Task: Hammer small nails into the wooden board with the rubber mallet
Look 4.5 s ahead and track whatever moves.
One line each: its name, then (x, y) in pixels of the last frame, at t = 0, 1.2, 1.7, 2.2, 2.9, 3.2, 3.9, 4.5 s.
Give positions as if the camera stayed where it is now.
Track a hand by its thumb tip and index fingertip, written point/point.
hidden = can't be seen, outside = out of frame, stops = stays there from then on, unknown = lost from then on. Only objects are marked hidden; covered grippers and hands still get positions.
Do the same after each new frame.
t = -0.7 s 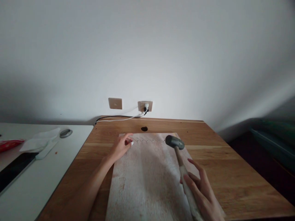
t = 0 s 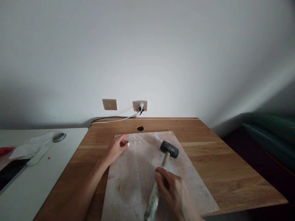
pale wooden board: (150, 171) (193, 162) (209, 158) (209, 158) (210, 158) (207, 160) (153, 171) (148, 170)
left hand: (126, 144)/(130, 137) (157, 153)/(158, 149) (165, 152)/(169, 154) (151, 148)/(151, 151) (175, 135)/(173, 129) (171, 136)/(171, 130) (117, 141)/(118, 136) (125, 145)/(130, 147)
right hand: (156, 174)/(153, 172) (219, 175)/(213, 164) (249, 169)/(245, 165) (150, 181)/(146, 168) (256, 180)/(259, 175) (257, 182)/(258, 178) (209, 192)/(205, 187) (162, 139)/(166, 141)

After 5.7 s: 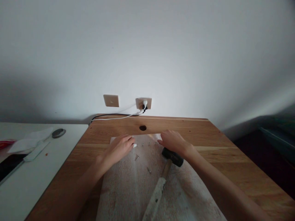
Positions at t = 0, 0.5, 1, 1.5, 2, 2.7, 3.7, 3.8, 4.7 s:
left hand: (133, 143)/(133, 146) (134, 151)/(134, 151) (135, 143)/(136, 147) (138, 146)/(135, 152) (138, 144)/(142, 144) (143, 141)/(142, 143) (136, 157)/(138, 159) (135, 157)/(138, 159) (119, 195)/(128, 174)
right hand: (159, 142)/(162, 140) (157, 147)/(156, 149) (154, 141)/(159, 144) (155, 142)/(155, 146) (149, 141)/(152, 141) (151, 151)/(149, 153) unknown

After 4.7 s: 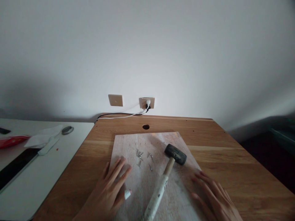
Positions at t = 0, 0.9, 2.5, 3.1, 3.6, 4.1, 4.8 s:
black rubber mallet with wooden handle: (164, 179) (164, 179) (164, 179) (164, 179) (162, 178) (202, 177) (202, 169)
pale wooden board: (152, 173) (117, 165) (117, 165) (152, 174) stops
left hand: (123, 189)/(132, 169) (87, 171)/(92, 158) (75, 164)/(76, 159) (113, 165)/(116, 159) (119, 155)/(121, 152) (119, 154)/(122, 152) (134, 168)/(137, 155)
right hand: (196, 196)/(193, 180) (144, 200)/(147, 176) (152, 189)/(149, 173) (190, 185)/(185, 179) (174, 170)/(179, 184) (198, 161)/(191, 156) (192, 166)/(187, 161)

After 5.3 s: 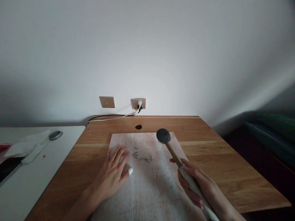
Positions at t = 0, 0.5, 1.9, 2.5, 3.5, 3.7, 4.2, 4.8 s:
black rubber mallet with wooden handle: (183, 169) (192, 168) (244, 135) (182, 161) (184, 156) (183, 155) (187, 149) (187, 150)
pale wooden board: (146, 173) (148, 172) (144, 163) stops
small metal nail: hidden hidden hidden (135, 145) (144, 138) (154, 133) (164, 133) (165, 134)
left hand: (128, 169)/(130, 154) (129, 170)/(129, 154) (126, 148)/(131, 142) (130, 145)/(133, 147) (141, 141)/(143, 141) (152, 135)/(154, 136) (160, 134)/(165, 136) (161, 136)/(165, 136)
right hand: (181, 163)/(172, 165) (181, 169)/(180, 167) (228, 149)/(211, 141) (176, 162)/(183, 171) (178, 156)/(185, 166) (181, 153)/(186, 166) (187, 143)/(184, 154) (185, 144)/(184, 157)

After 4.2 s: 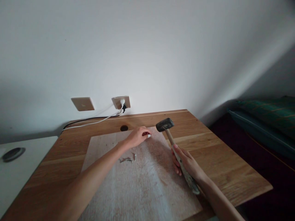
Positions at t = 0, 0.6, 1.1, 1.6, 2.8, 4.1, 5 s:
black rubber mallet with wooden handle: (176, 150) (175, 151) (177, 150) (174, 152) (177, 161) stops
small metal nail: hidden hidden hidden hidden hidden (138, 140) (144, 136)
left hand: (147, 136)/(152, 136) (149, 137)/(153, 136) (149, 137)/(151, 135) (148, 138)/(151, 131) (121, 147)/(125, 144) (135, 143)/(140, 143) (141, 137)/(144, 137)
right hand: (174, 144)/(172, 156) (172, 145)/(173, 159) (171, 150)/(178, 160) (169, 152)/(177, 161) (172, 162)/(180, 174) stops

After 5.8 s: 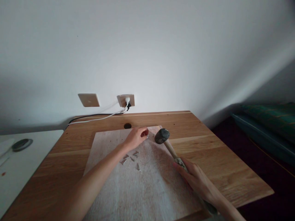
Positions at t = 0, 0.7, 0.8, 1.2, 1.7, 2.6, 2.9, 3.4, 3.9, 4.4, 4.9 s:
black rubber mallet with wooden handle: (179, 162) (174, 152) (171, 151) (170, 150) (169, 152) (179, 165) (178, 165) (178, 164) (178, 165) (179, 165) (174, 157)
small metal nail: hidden hidden hidden hidden hidden hidden hidden (144, 152) (139, 134) stops
left hand: (145, 136)/(146, 137) (144, 137)/(146, 131) (144, 137)/(146, 131) (143, 136)/(146, 129) (142, 137)/(145, 130) (133, 156)/(137, 157) (134, 155)/(137, 157) (140, 154)/(143, 157) (138, 136)/(139, 136) (138, 137)/(141, 138) (138, 137)/(141, 132)
right hand: (175, 163)/(182, 174) (169, 154)/(176, 163) (166, 153)/(174, 162) (165, 151)/(173, 160) (165, 154)/(172, 162) (173, 166)/(179, 176) (173, 166)/(178, 175) (174, 166)/(179, 175) (174, 166)/(179, 176) (173, 166)/(180, 176) (168, 159)/(176, 170)

